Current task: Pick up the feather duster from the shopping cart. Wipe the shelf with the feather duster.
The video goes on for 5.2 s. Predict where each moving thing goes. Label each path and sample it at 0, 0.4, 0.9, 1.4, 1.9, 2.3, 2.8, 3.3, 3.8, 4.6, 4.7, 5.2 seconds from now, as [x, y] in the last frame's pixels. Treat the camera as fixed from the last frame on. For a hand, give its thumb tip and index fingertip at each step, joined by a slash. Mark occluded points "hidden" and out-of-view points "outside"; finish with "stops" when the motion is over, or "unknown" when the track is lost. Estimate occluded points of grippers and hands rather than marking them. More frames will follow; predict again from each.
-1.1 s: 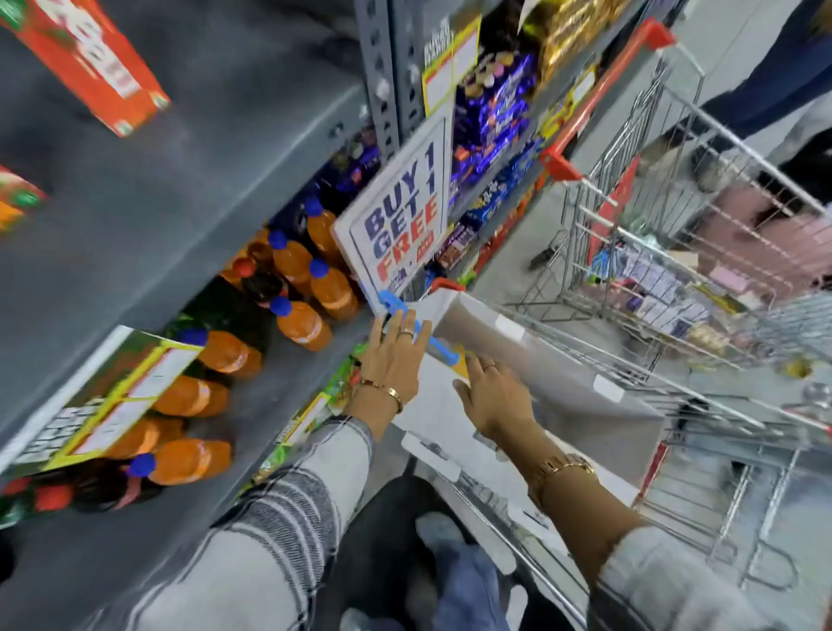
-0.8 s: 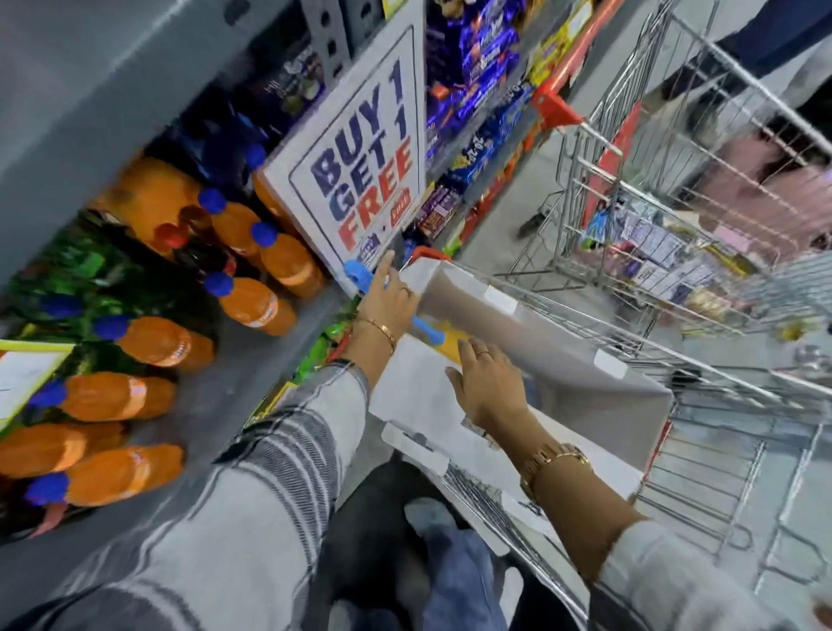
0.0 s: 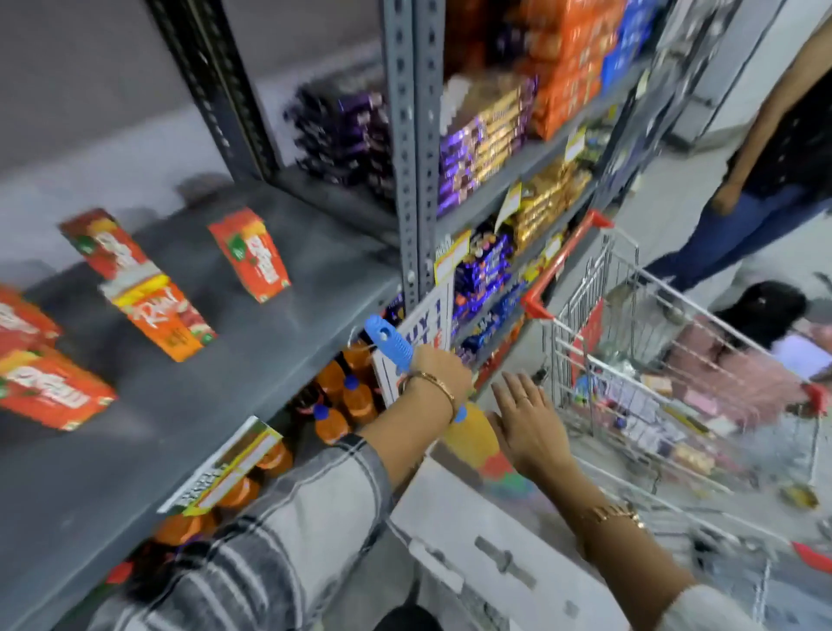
rainbow feather duster with blue handle: [471, 437] [430, 299] hidden hidden hidden hidden hidden hidden hidden hidden hidden hidden
left hand: [444, 372]/[442, 382] [345, 139]/[327, 107] unknown
right hand: [488, 406]/[498, 377] [480, 251]/[506, 246] unknown

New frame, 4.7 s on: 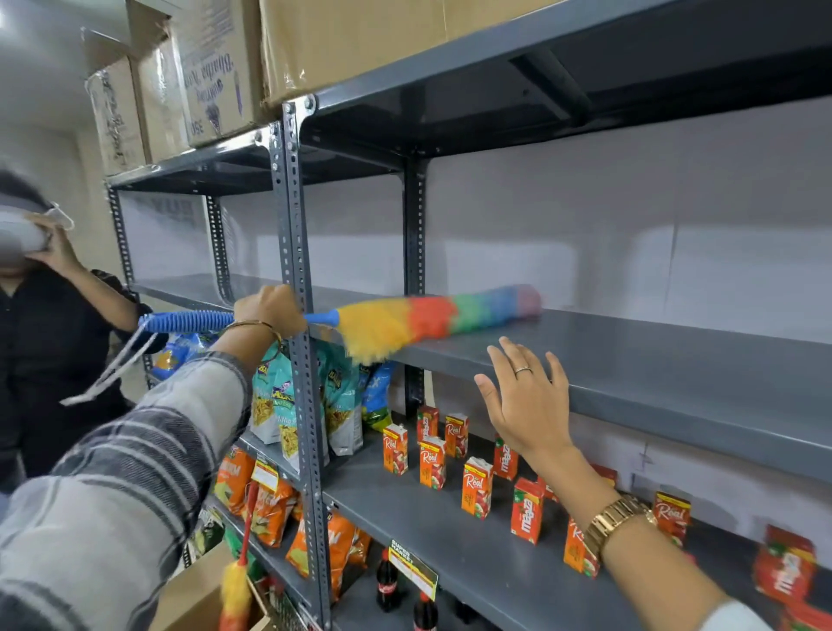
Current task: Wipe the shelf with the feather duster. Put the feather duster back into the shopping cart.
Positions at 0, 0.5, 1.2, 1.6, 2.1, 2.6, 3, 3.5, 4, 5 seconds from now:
rainbow feather duster with blue handle: [372, 325] [282, 325] [389, 354] [497, 360] [636, 357] outside outside hidden hidden outside
left hand: [295, 317]/[289, 316] [238, 325]/[224, 318] [297, 351]/[286, 354] [397, 337]/[403, 338] [547, 339]/[541, 339] [733, 358]/[732, 357] [793, 359]/[787, 366] outside unknown
right hand: [485, 376]/[497, 357] [482, 384]/[499, 355] [504, 390]/[522, 356] [573, 377]/[600, 351] [702, 396]/[738, 379] outside outside unknown

